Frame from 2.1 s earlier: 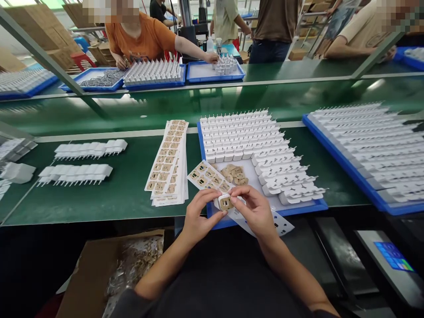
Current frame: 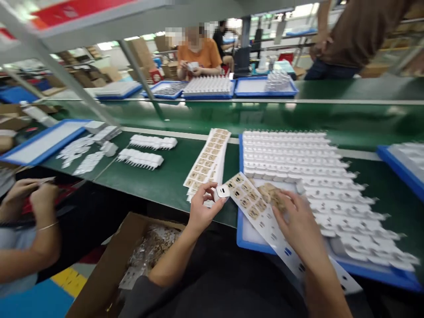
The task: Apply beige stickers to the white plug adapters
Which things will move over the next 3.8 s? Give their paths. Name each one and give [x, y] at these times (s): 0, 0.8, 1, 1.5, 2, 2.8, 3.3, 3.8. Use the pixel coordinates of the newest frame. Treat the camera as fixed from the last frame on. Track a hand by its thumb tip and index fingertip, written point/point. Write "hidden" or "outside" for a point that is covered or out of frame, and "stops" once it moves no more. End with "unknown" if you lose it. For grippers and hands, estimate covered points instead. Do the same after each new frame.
white plug adapter: [223, 191] [160, 161] [167, 164] stops
partly used sticker sheet: [273, 228] [270, 223] [270, 229] [272, 240] [273, 244] [286, 245] [287, 245] [279, 230]
beige sticker: hidden hidden hidden hidden hidden [276, 239] [272, 240] [287, 267]
left hand: [221, 196]/[216, 184] [171, 157]/[161, 152] [205, 174]/[202, 168] [259, 241]/[267, 231] [259, 246]/[267, 237] [266, 228]/[273, 232] [263, 223]/[270, 231] [260, 224]/[267, 229]
right hand: [274, 205]/[273, 193] [277, 232]/[273, 224] [285, 250]/[278, 242] [276, 249]/[274, 237] [273, 247]/[271, 246] [282, 235]/[278, 228] [278, 236]/[274, 233] [297, 265]/[296, 266]

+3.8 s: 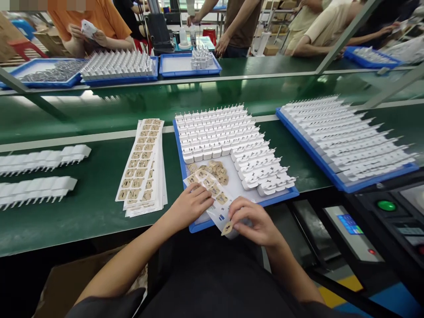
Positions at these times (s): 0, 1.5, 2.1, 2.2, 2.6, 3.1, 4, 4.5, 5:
white plug adapter: hidden [204, 188] [213, 193] [213, 193] [212, 196] [213, 196] [210, 196] [209, 193] [209, 196]
partly used sticker sheet: [217, 201] [213, 210] stops
beige sticker: [227, 229] [224, 195] [218, 202] [218, 201] [215, 196] [215, 196] [213, 196] [209, 193] [210, 198]
left hand: [207, 201]/[214, 203] [207, 198]/[200, 180] [212, 201]/[211, 185] [212, 202]/[210, 187] [214, 204]/[210, 188] [215, 204]/[211, 189] [216, 204]/[212, 190] [211, 201]/[206, 189] [213, 204]/[205, 195]
right hand: [234, 222]/[232, 224] [229, 194]/[227, 193] [222, 199]/[221, 199] [223, 196]/[222, 196] [221, 191]/[220, 192] [219, 192]/[218, 193] [215, 192]/[217, 193] [210, 200]/[210, 185] [213, 193]/[210, 189]

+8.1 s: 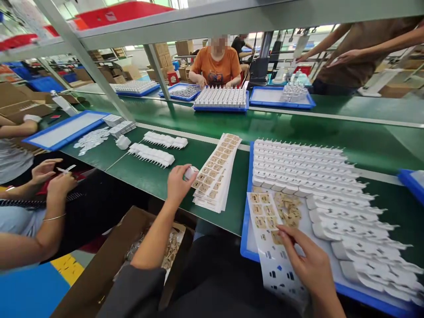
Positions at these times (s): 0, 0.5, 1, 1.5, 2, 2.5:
white plug adapter: [191, 173] [185, 167] [180, 162] stops
partly used sticker sheet: [273, 247] [269, 211] [272, 247] [278, 245] [268, 251] [233, 234]
blue tray partly filled with adapters: [315, 212] [315, 212] [315, 212] [315, 212] [319, 220] [272, 202]
right hand: [284, 236]/[279, 227] [268, 231]/[266, 223] [296, 238]/[286, 227] [298, 251]/[287, 242] outside/[419, 275] [376, 271]/[356, 247]

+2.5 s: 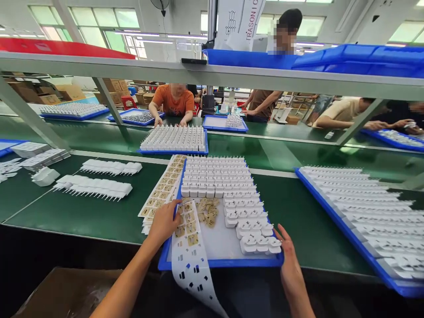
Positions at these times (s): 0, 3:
partly used sticker sheet: [191, 252] [166, 249]
blue tray partly filled with adapters: [219, 208] [188, 199]
blue tray full of adapters: [175, 140] [247, 158]
left hand: [176, 212]/[180, 203] [152, 210]/[155, 202]
right hand: [285, 238]/[278, 226] [254, 174]/[257, 177]

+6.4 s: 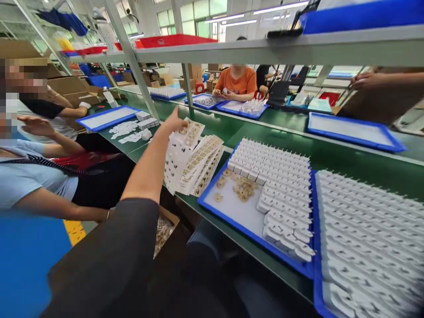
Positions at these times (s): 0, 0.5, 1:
partly used sticker sheet: [180, 152] [168, 194] [202, 269]
left hand: [188, 125]/[175, 109] [178, 172]/[175, 150] [222, 235]/[221, 212]

